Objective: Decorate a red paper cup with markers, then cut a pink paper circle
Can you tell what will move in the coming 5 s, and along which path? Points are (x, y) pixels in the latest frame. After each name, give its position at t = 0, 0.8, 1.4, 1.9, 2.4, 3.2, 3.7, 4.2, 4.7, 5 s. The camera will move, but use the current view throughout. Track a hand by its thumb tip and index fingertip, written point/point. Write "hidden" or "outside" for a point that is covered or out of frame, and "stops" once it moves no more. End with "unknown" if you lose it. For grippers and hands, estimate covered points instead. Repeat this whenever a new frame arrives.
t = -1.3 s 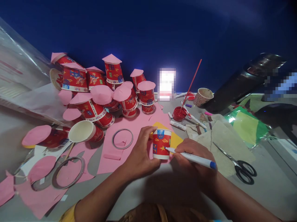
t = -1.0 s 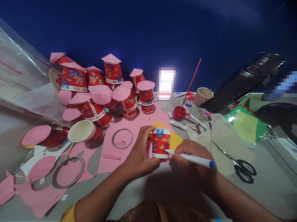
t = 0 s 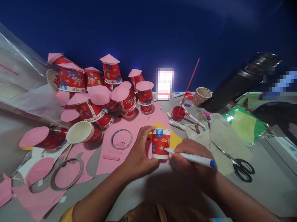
white marker with blue end: (190, 157) (194, 156) (197, 155) (195, 160) (196, 161) (196, 164) (198, 161) (193, 161) (198, 158) (205, 156)
right hand: (176, 152)/(174, 158) (179, 149)/(177, 156) (182, 149)/(180, 157) (180, 154)/(179, 162) (179, 155)/(179, 163) (178, 157)/(178, 164) (180, 153)/(180, 161) (177, 155)/(176, 162) (182, 152)/(181, 160) (187, 149)/(184, 155)

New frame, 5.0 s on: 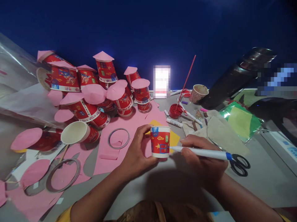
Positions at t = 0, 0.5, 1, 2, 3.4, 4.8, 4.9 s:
red patterned paper cup: (161, 142) (161, 142) (161, 143) (161, 143) (158, 142) (153, 132) (154, 135)
white marker with blue end: (200, 152) (194, 155) (193, 154) (193, 155) (198, 138) (176, 156) (172, 159)
left hand: (164, 156)/(154, 128) (162, 155)/(154, 128) (162, 154)/(154, 128) (161, 155)/(154, 128) (156, 155)/(155, 126) (158, 145)/(140, 124) (160, 146)/(140, 124)
right hand: (183, 146)/(180, 153) (176, 149)/(175, 153) (176, 149)/(174, 153) (176, 150)/(174, 154) (183, 134)/(179, 128) (170, 149)/(165, 145) (167, 152)/(162, 150)

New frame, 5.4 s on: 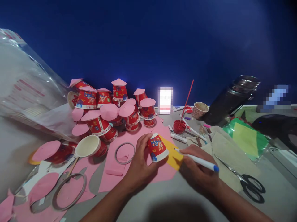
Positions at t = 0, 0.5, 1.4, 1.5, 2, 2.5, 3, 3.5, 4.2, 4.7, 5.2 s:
red patterned paper cup: (157, 148) (162, 155) (166, 162) (166, 162) (166, 162) (166, 161) (166, 161) (165, 161) (155, 145) (150, 141) (151, 143)
white marker with blue end: (197, 160) (197, 153) (196, 160) (196, 161) (195, 159) (195, 158) (195, 159) (193, 160) (197, 148) (177, 146) (177, 146)
left hand: (164, 158)/(152, 135) (156, 168)/(159, 140) (159, 173)/(166, 146) (160, 173)/(166, 146) (157, 174)/(166, 146) (157, 175)/(166, 146) (158, 174)/(166, 146) (158, 173)/(165, 146) (154, 157)/(148, 134) (156, 150)/(143, 130) (156, 152)/(144, 131)
right hand: (185, 156)/(180, 154) (187, 151)/(185, 151) (183, 157)/(181, 158) (182, 157)/(181, 158) (182, 155)/(180, 156) (182, 155)/(181, 157) (182, 156)/(181, 159) (181, 158)/(180, 161) (187, 148)/(185, 141) (178, 163)/(170, 147) (182, 143)/(182, 143)

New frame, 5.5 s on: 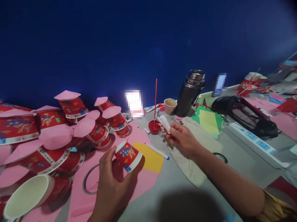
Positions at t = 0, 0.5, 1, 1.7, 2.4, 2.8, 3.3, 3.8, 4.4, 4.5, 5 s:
red patterned paper cup: (128, 157) (133, 162) (134, 161) (135, 162) (134, 161) (134, 161) (134, 161) (134, 161) (134, 161) (134, 161) (133, 152)
white glue stick: (165, 124) (159, 153) (159, 150) (154, 152) (149, 172) (149, 172) (148, 173) (149, 176) (150, 175) (157, 154) (162, 139)
left hand: (134, 163)/(117, 146) (131, 176)/(124, 149) (130, 175)/(125, 149) (136, 177)/(125, 160) (150, 173)/(153, 170) (150, 174)/(152, 177) (150, 173)/(150, 181) (151, 175)/(154, 177) (152, 177)/(150, 177) (143, 181)/(140, 167) (134, 163)/(126, 141)
right hand: (166, 129)/(165, 132) (162, 147)/(161, 148) (163, 143)/(162, 145) (161, 158)/(159, 152) (157, 181)/(157, 172) (158, 182)/(157, 176) (155, 185)/(158, 181) (160, 183)/(158, 187) (156, 178)/(154, 178) (161, 157)/(160, 162) (166, 137)/(163, 137)

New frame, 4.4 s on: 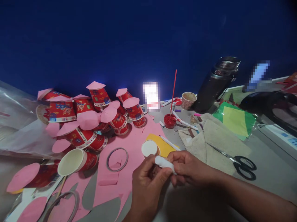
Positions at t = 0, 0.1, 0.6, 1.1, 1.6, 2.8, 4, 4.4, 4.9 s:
red patterned paper cup: (150, 149) (150, 149) (148, 142) (144, 143) (146, 143) (147, 142) (143, 140) stops
white glue stick: (165, 165) (173, 147) (178, 132) (178, 130) (178, 133) (178, 133) (176, 136) stops
white marker with red-stained tip: (188, 125) (188, 125) (188, 125) (188, 125) (188, 125) (188, 125) (186, 125) (196, 119) (184, 109)
left hand: (168, 167)/(164, 166) (158, 168)/(156, 155) (149, 151)/(143, 130) (139, 155)/(135, 132) (143, 157)/(137, 133) (143, 153)/(138, 133) (146, 146)/(134, 130) (142, 149)/(135, 131) (142, 149)/(134, 131)
right hand: (172, 168)/(168, 169) (177, 149)/(175, 154) (183, 131)/(179, 131) (181, 132)/(178, 129) (182, 135)/(177, 133) (176, 135)/(177, 135) (188, 128)/(184, 126) (193, 122)/(188, 114) (179, 110)/(175, 114)

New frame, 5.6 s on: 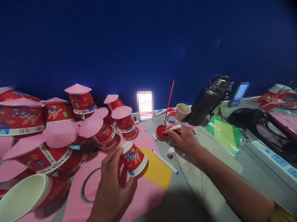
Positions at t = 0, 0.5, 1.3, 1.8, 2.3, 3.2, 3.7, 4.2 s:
red patterned paper cup: (134, 158) (134, 159) (134, 158) (134, 158) (133, 158) (140, 173) stops
white marker with red-stained tip: (172, 129) (176, 126) (174, 127) (178, 127) (181, 125) (176, 202) (191, 131) (176, 133)
left hand: (132, 172)/(121, 149) (132, 171)/(121, 149) (131, 170)/(121, 149) (130, 171)/(120, 148) (128, 171)/(120, 147) (145, 186)/(136, 154) (136, 186)/(135, 154) (136, 181)/(133, 153)
right hand: (167, 130)/(165, 132) (170, 126)/(167, 128) (169, 126)/(168, 130) (170, 127)/(170, 130) (177, 122)/(178, 125) (168, 186)/(168, 185) (183, 131)/(184, 130) (169, 132)/(170, 133)

